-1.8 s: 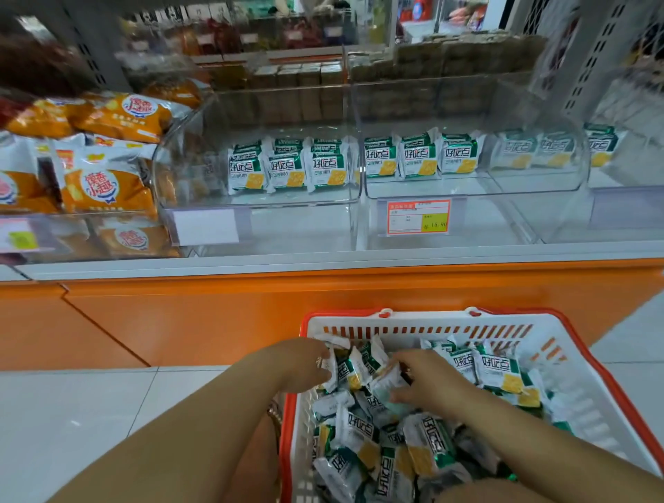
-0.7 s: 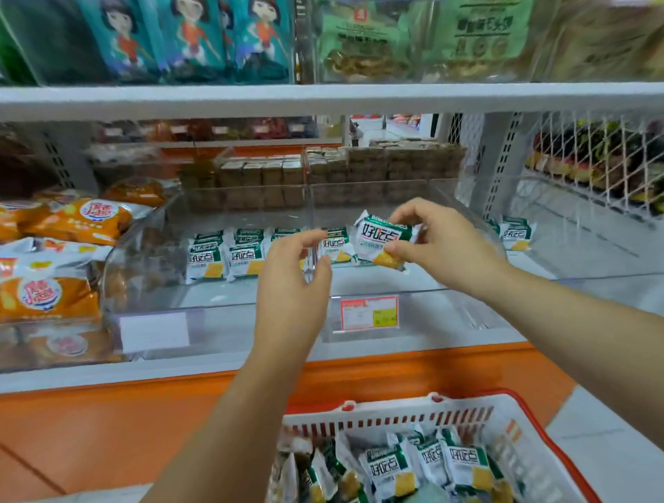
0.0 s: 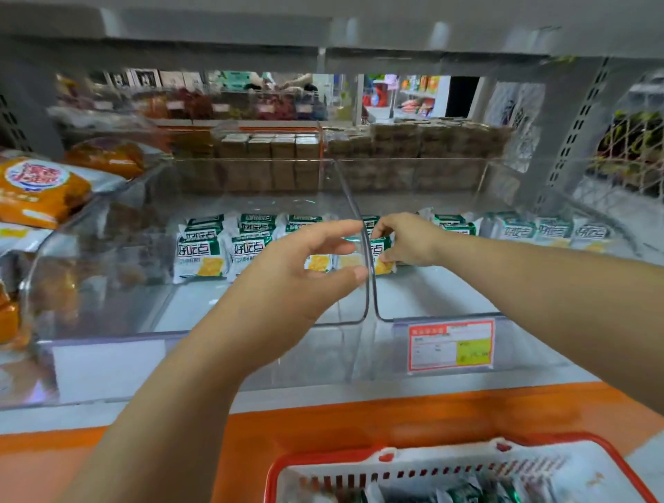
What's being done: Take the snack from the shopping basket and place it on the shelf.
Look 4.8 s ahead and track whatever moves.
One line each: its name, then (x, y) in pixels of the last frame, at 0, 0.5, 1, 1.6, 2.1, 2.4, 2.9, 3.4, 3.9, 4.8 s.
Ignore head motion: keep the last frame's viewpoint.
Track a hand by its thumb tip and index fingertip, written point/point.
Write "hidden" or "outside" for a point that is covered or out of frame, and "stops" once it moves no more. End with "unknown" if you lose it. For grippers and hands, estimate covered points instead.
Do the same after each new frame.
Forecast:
green and white cracker packet: hidden hidden hidden hidden outside outside (594, 440) (468, 243) (417, 249) (445, 260)
left hand: (375, 266)/(377, 215) (375, 265)/(375, 216) (370, 265)/(371, 211) (357, 279)/(378, 249) outside outside (569, 433)/(570, 407) (381, 231)/(377, 199) (369, 227)/(376, 201) (443, 440)/(461, 410)
right hand: (380, 257)/(375, 237) (392, 254)/(387, 249) (395, 248)/(374, 251) (444, 250)/(416, 250) outside outside outside/(617, 368) (478, 250)/(484, 221) (430, 251)/(429, 230) (552, 500)/(535, 489)

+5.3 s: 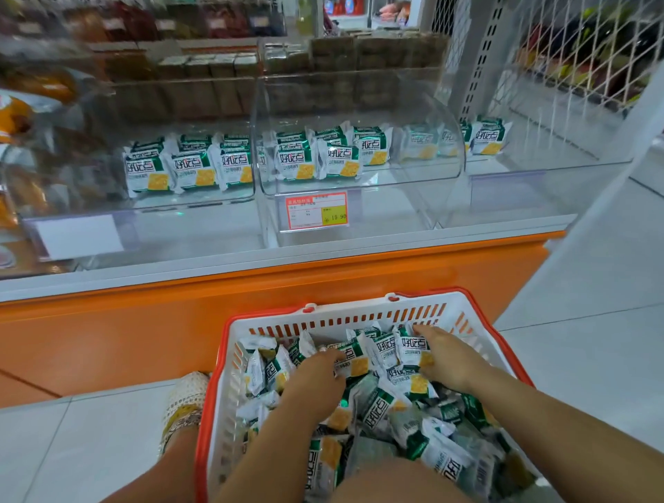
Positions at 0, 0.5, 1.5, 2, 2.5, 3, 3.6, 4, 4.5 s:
green and white cracker packet: (414, 349) (421, 286) (390, 157) (380, 157) stops
green and white cracker packet: hidden hidden hidden hidden hidden hidden (434, 361) (406, 371) (430, 325)
left hand: (341, 367)/(346, 347) (403, 268)/(406, 261) (376, 156)/(384, 142) (369, 157)/(372, 138) (364, 160)/(372, 143) (363, 154)/(366, 142) (389, 230)/(404, 224) (347, 369)/(358, 344) (411, 337)/(412, 309)
right hand: (418, 368)/(410, 322) (420, 304)/(404, 255) (447, 130)/(442, 101) (447, 126)/(444, 96) (446, 129)/(443, 97) (445, 128)/(443, 97) (431, 263)/(424, 259) (405, 376)/(402, 342) (423, 344)/(419, 315)

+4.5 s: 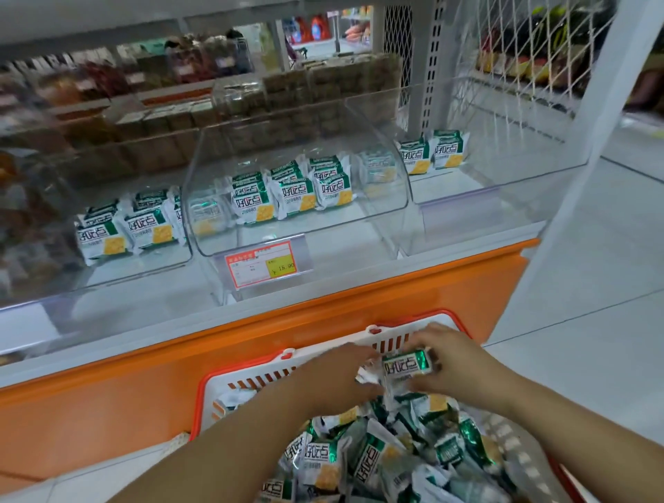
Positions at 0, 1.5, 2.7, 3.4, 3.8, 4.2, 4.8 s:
green and white cracker packet: (405, 364) (394, 167) stops
green and white cracker packet: hidden hidden (392, 400) (412, 383) (480, 261) (465, 128) (421, 163)
left hand: (386, 380)/(387, 345) (407, 132)/(412, 129) (379, 366)/(383, 367) (393, 373)/(401, 368) (458, 254)/(483, 246) (410, 138)/(400, 110) (415, 137)/(412, 119)
right hand: (400, 385)/(393, 353) (404, 167)/(407, 148) (444, 387)/(432, 364) (439, 391)/(429, 379) (479, 271)/(479, 239) (472, 136)/(474, 113) (434, 164)/(429, 150)

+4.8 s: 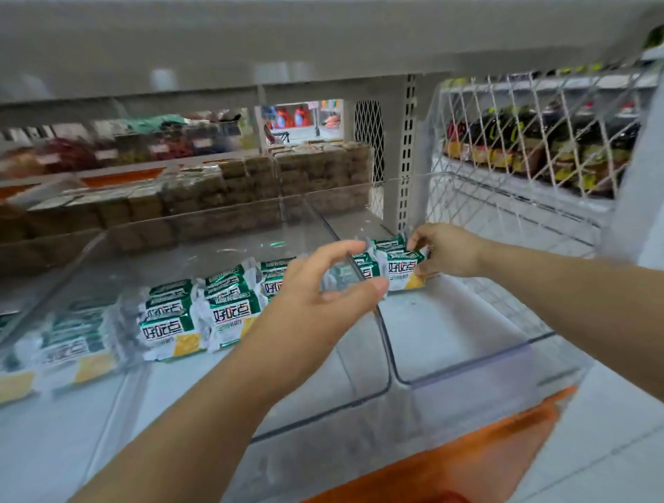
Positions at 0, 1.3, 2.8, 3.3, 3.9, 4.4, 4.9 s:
green and white cracker packet: hidden hidden (638, 480) (499, 265) (469, 264) (448, 258) (447, 260)
left hand: (395, 286)/(389, 243) (410, 476)/(410, 425) (632, 495)/(626, 419) (483, 265)/(484, 233) (463, 263)/(455, 243) (441, 257)/(431, 243) (491, 244)/(493, 227)
right hand: (418, 271)/(411, 253) outside outside/(601, 422) (559, 240)/(559, 209) (599, 251)/(600, 209) (606, 255)/(614, 207) (610, 256)/(603, 205)

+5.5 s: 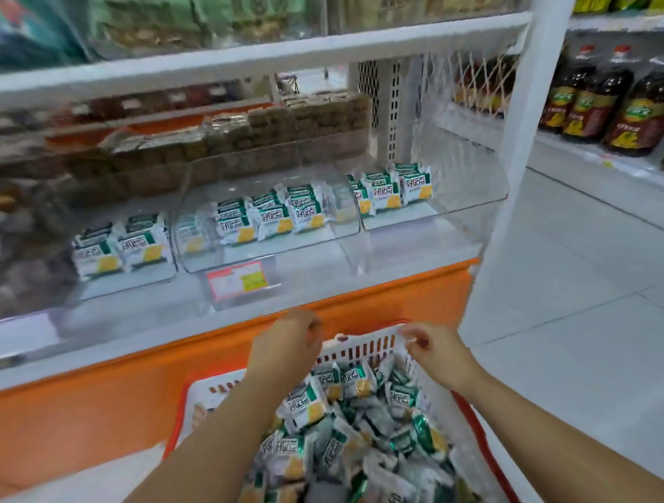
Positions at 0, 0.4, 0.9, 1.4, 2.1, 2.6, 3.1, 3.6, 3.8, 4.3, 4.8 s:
green and white cracker packet: hidden hidden (394, 371) (355, 328) (433, 201) (428, 187) (423, 192) stops
left hand: (318, 323)/(324, 318) (290, 418)/(308, 390) (320, 378)/(333, 357) (344, 295)/(347, 288) (423, 191)/(424, 175) (422, 187)/(416, 177) (417, 192)/(410, 183) (437, 188)/(444, 179) (407, 253)/(418, 250) (322, 383)/(330, 358) (320, 392)/(325, 367)
right hand: (407, 342)/(395, 332) (419, 426)/(410, 407) (400, 376)/(386, 344) (353, 343)/(337, 290) (455, 190)/(465, 159) (477, 194)/(483, 171) (489, 195)/(484, 172) (487, 189)/(488, 173) (448, 262)/(456, 237) (389, 398)/(383, 376) (393, 388)/(368, 359)

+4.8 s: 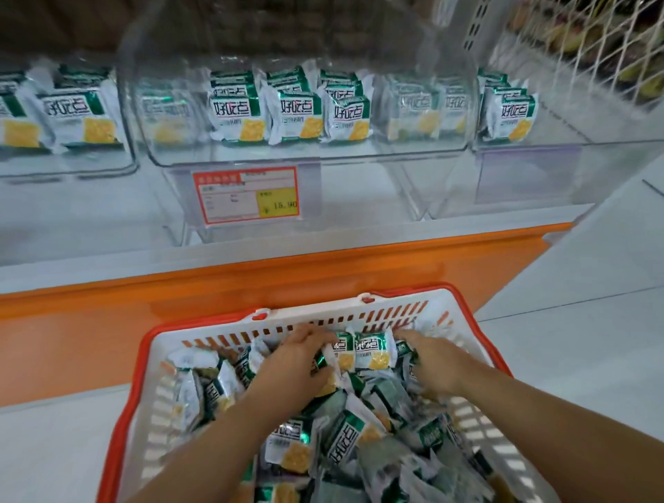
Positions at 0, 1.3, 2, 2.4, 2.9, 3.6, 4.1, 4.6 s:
green and white cracker packet: (408, 363) (415, 331) (577, 163) outside (492, 106) (507, 110) (484, 113) (484, 113)
left hand: (333, 361)/(340, 329) (351, 359)/(357, 318) (587, 182)/outside (644, 94)/(652, 61) (478, 101)/(478, 98) (508, 102)/(511, 80) (375, 309)/(384, 301) (321, 381)/(332, 344)
right hand: (421, 365)/(390, 324) (412, 329)/(401, 291) (568, 147)/(596, 106) outside (612, 153)/(582, 132) (599, 161)/(594, 121) (450, 334)/(434, 325) (397, 397)/(372, 364)

